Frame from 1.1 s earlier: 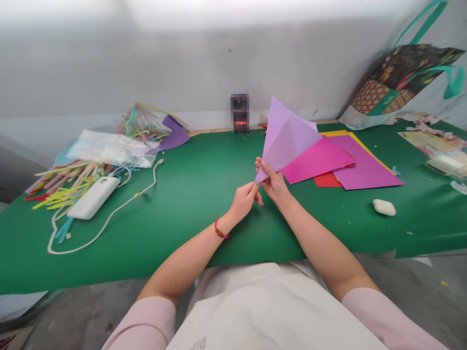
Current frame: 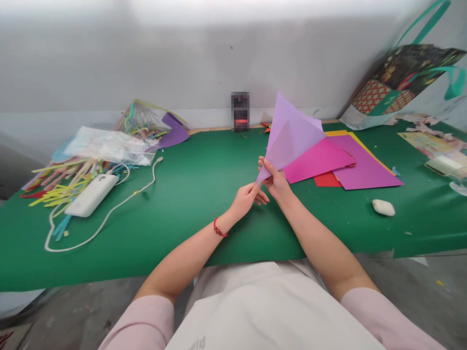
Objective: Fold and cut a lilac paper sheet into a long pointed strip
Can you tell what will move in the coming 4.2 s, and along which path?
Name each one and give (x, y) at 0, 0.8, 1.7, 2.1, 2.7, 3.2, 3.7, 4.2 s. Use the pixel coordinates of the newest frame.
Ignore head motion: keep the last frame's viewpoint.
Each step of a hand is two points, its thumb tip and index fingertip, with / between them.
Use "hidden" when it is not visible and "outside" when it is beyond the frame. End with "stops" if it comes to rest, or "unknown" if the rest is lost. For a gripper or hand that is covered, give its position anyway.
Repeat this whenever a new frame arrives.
lilac paper sheet: (289, 135) (285, 127) (287, 129) (288, 130) (286, 127) (282, 130) (281, 128) (274, 127)
right hand: (263, 161)/(262, 159) (258, 165)/(258, 163) (259, 164)/(258, 163) (260, 163)/(258, 162) (254, 167)/(254, 165) (255, 166)/(254, 165) (252, 168)/(252, 167) (249, 172)/(248, 170)

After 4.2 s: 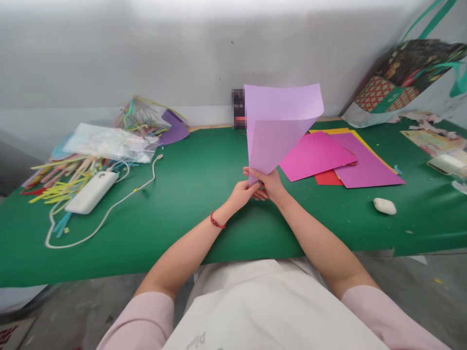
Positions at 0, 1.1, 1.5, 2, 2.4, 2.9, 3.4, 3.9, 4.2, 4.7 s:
lilac paper sheet: (275, 124) (292, 129) (292, 130) (294, 128) (279, 132) (283, 130) (279, 129) (260, 132) (253, 135) (251, 137)
left hand: (265, 182)/(263, 190) (263, 179)/(268, 188) (265, 183)/(268, 187) (262, 179)/(265, 184) (258, 174)/(257, 185) (259, 175)/(258, 187) (248, 169)/(251, 176) (247, 169)/(245, 173) (248, 168)/(246, 174) (247, 168)/(240, 177)
right hand: (249, 170)/(248, 168) (261, 160)/(261, 158) (261, 159)/(262, 157) (261, 161)/(261, 157) (254, 164)/(253, 163) (254, 163)/(256, 163) (252, 165)/(255, 163) (243, 176)/(245, 168) (241, 180)/(241, 173) (240, 179)/(239, 175)

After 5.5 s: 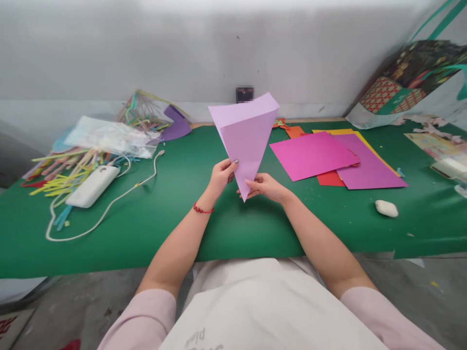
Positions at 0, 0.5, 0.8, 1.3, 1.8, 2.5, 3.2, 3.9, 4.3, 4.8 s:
lilac paper sheet: (245, 137) (248, 136) (247, 141) (248, 139) (254, 131) (250, 144) (254, 137) (255, 147) (262, 134) (265, 133)
right hand: (244, 183)/(239, 185) (244, 181)/(241, 188) (244, 177)/(239, 184) (245, 174)/(242, 181) (249, 173)/(247, 180) (254, 169)/(248, 177) (259, 167)/(251, 169) (261, 165)/(255, 167) stops

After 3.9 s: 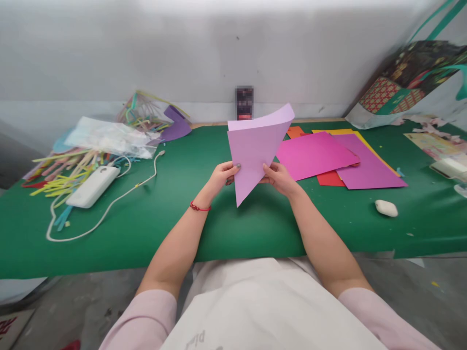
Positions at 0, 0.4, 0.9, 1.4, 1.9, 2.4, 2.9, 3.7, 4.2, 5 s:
lilac paper sheet: (255, 147) (262, 134) (265, 133) (268, 130) (264, 132) (264, 134) (263, 136) (266, 135) (263, 143) (268, 137)
right hand: (261, 165)/(254, 167) (261, 165)/(256, 169) (262, 163)/(256, 168) (262, 162)/(257, 166) (260, 164)/(255, 166) (261, 165)/(257, 165) (265, 159)/(259, 162) (263, 159)/(264, 167) (266, 162)/(268, 171) (267, 161)/(270, 168)

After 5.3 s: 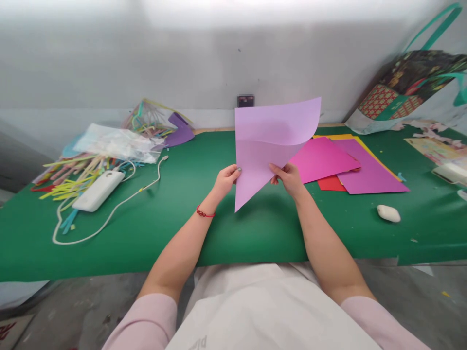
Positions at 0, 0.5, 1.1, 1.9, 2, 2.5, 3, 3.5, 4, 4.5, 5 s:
lilac paper sheet: (269, 142) (265, 151) (270, 145) (271, 144) (271, 144) (267, 149) (267, 150) (267, 150) (269, 147) (269, 148) (268, 151)
right hand: (267, 165)/(272, 174) (271, 164)/(274, 172) (270, 165)/(278, 179) (270, 164)/(280, 179) (270, 164)/(280, 180) (269, 165)/(276, 177) (274, 162)/(280, 178) (278, 162)/(279, 171) (276, 162)/(282, 175) (284, 161)/(283, 168) (283, 160)/(283, 169)

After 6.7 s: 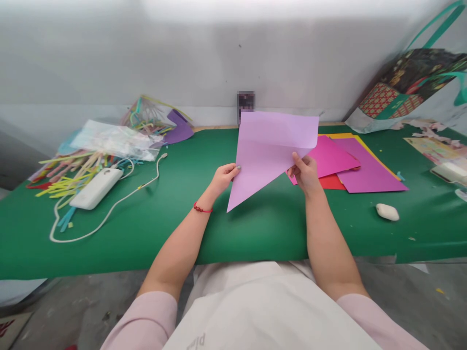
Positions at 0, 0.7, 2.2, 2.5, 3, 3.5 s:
right hand: (292, 154)/(291, 162) (297, 150)/(295, 161) (316, 145)/(300, 166) (311, 145)/(298, 161) (301, 146)/(294, 156) (316, 143)/(301, 163)

